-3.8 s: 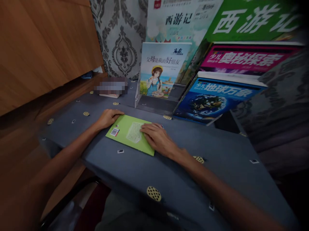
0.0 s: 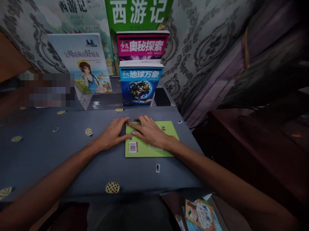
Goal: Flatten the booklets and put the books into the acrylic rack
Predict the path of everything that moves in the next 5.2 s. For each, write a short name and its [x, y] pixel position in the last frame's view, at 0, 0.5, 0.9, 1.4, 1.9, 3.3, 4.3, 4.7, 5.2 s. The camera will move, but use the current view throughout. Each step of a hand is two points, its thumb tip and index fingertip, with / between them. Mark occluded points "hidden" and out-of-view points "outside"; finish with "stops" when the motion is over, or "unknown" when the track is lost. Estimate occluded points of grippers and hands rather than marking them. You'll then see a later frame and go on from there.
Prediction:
green-backed book with guitar boy cover: [151, 139] [153, 139] [154, 140] [154, 139] [153, 149] [133, 131] [139, 141] stops
left hand: [132, 135]/[131, 120] [132, 134]/[132, 123] [133, 134]/[132, 124] [139, 146]/[140, 135] [148, 185]/[151, 147] [121, 117]/[121, 112] [113, 120]/[118, 107] [116, 121]/[119, 109] [126, 122]/[129, 117]
right hand: [132, 132]/[128, 124] [172, 131]/[168, 122] [171, 145]/[168, 122] [168, 122]/[163, 117] [172, 138]/[162, 133] [149, 136]/[153, 143] [116, 136]/[114, 130] [123, 133]/[123, 120] [144, 128]/[142, 118]

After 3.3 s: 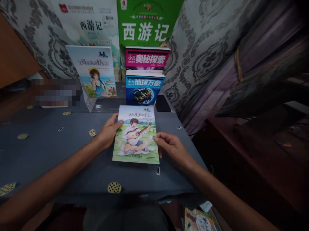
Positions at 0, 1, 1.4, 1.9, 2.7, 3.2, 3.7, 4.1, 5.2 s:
green-backed book with guitar boy cover: [137, 133] [141, 144] stops
left hand: [126, 119]/[125, 115] [117, 122]/[122, 111] [119, 123]/[123, 113] [129, 125]/[132, 121] [132, 128]/[136, 123] [131, 128]/[136, 123] [129, 126]/[134, 122] [128, 126]/[133, 122] [130, 129]/[133, 124]
right hand: [152, 137]/[155, 146] [119, 138]/[117, 132] [126, 136]/[126, 123] [146, 131]/[144, 122] [164, 163]/[154, 155] [127, 194]/[125, 165] [155, 170]/[148, 156] [132, 141]/[131, 129] [145, 127]/[146, 119]

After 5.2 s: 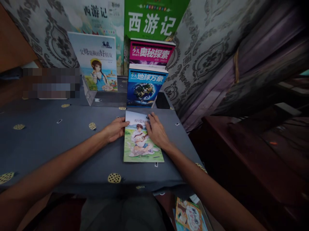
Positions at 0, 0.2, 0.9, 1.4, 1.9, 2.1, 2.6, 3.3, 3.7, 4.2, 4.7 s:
green-backed book with guitar boy cover: [141, 136] [138, 131] [122, 121] [119, 122] [117, 115] [117, 111] [118, 112] [118, 111] [118, 111] [114, 108] [98, 90]
left hand: [131, 123]/[133, 119] [127, 116]/[129, 114] [112, 96]/[125, 103] [111, 96]/[124, 106] [102, 88]/[107, 94] [95, 87]/[100, 94] unknown
right hand: [145, 121]/[146, 114] [145, 119]/[150, 110] [131, 116]/[124, 118] [131, 113]/[123, 119] [134, 115]/[124, 114] [133, 114]/[127, 114] [128, 121]/[128, 122] [129, 119]/[132, 126] [128, 119]/[132, 127] [126, 113]/[130, 120] [114, 98]/[116, 103]

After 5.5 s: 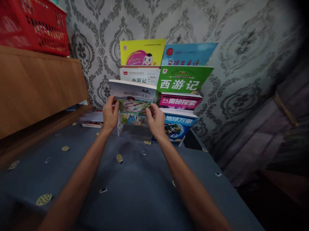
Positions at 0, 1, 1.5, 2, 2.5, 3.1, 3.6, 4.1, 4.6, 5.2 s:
green-backed book with guitar boy cover: [132, 99] [136, 107] stops
left hand: [120, 100]/[120, 101] [121, 105]/[122, 104] [121, 109]/[122, 108] [121, 109]/[121, 108] [122, 106]/[122, 106] [125, 105]/[120, 97] [124, 104]/[121, 98] [124, 104]/[122, 100] stops
right hand: [146, 108]/[144, 107] [142, 114]/[144, 107] [140, 118]/[143, 111] [140, 118]/[142, 111] [141, 117]/[144, 110] [141, 116]/[145, 108] [142, 115]/[147, 105] stops

